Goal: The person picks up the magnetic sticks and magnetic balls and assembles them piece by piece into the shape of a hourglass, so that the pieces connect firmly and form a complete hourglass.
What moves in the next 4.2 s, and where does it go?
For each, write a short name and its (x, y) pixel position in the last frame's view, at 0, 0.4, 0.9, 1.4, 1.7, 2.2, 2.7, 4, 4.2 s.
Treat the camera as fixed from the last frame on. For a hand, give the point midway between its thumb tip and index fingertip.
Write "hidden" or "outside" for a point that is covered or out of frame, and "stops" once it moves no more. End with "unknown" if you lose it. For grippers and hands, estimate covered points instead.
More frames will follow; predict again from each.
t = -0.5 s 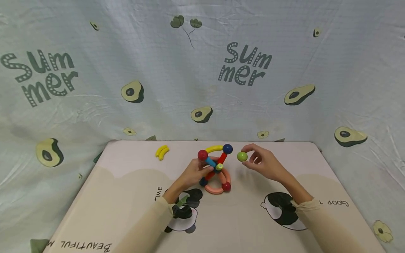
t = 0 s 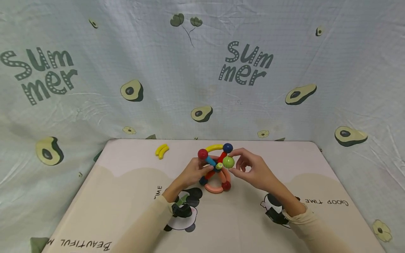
light green magnetic ball: (228, 162) (222, 163) (222, 163) (222, 165) (222, 165) (221, 166) (217, 168) (195, 182) (195, 183)
multicolored magnetic hourglass assembly: (216, 169) (216, 168) (216, 168) (215, 169) (215, 169) (214, 170) (212, 172) (191, 185) (191, 185)
right hand: (227, 164) (221, 165) (220, 165) (220, 166) (221, 166) (233, 156) (221, 154) (164, 154) (162, 155)

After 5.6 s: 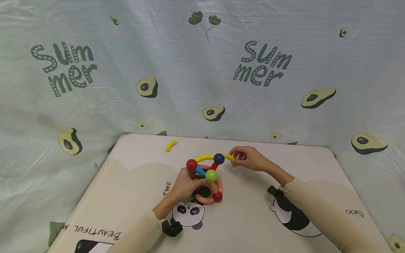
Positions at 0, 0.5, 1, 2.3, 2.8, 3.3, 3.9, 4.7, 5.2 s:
light green magnetic ball: (211, 176) (222, 166) (230, 159) (230, 158) (227, 161) (225, 162) stops
curved yellow magnetic stick: (232, 159) (247, 157) (249, 151) (246, 151) (242, 155) (240, 156) stops
multicolored magnetic hourglass assembly: (206, 179) (217, 170) (224, 164) stops
left hand: (208, 173) (219, 165) (224, 159) (225, 159) (225, 159) (224, 159) (224, 159) (221, 158) (212, 158)
right hand: (227, 160) (242, 158) (245, 151) (242, 150) (238, 153) (236, 154) (236, 155) (225, 161) (224, 164)

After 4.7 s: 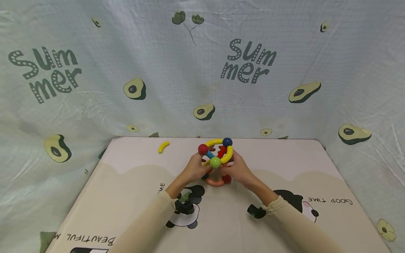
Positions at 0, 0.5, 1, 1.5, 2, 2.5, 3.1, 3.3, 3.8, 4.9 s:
curved yellow magnetic stick: (163, 146) (163, 146) (163, 145) (163, 146) (164, 145) (170, 153) (195, 169) (198, 168) (202, 164) (204, 161)
left hand: (212, 157) (204, 157) (164, 143) (158, 142) (162, 145) (169, 152) (194, 166) (197, 165) (200, 161) (202, 159)

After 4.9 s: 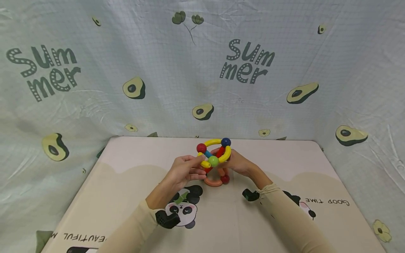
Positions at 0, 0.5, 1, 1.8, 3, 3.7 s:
left hand: (200, 159) (199, 158) (198, 156) (197, 152) (201, 150) (201, 152)

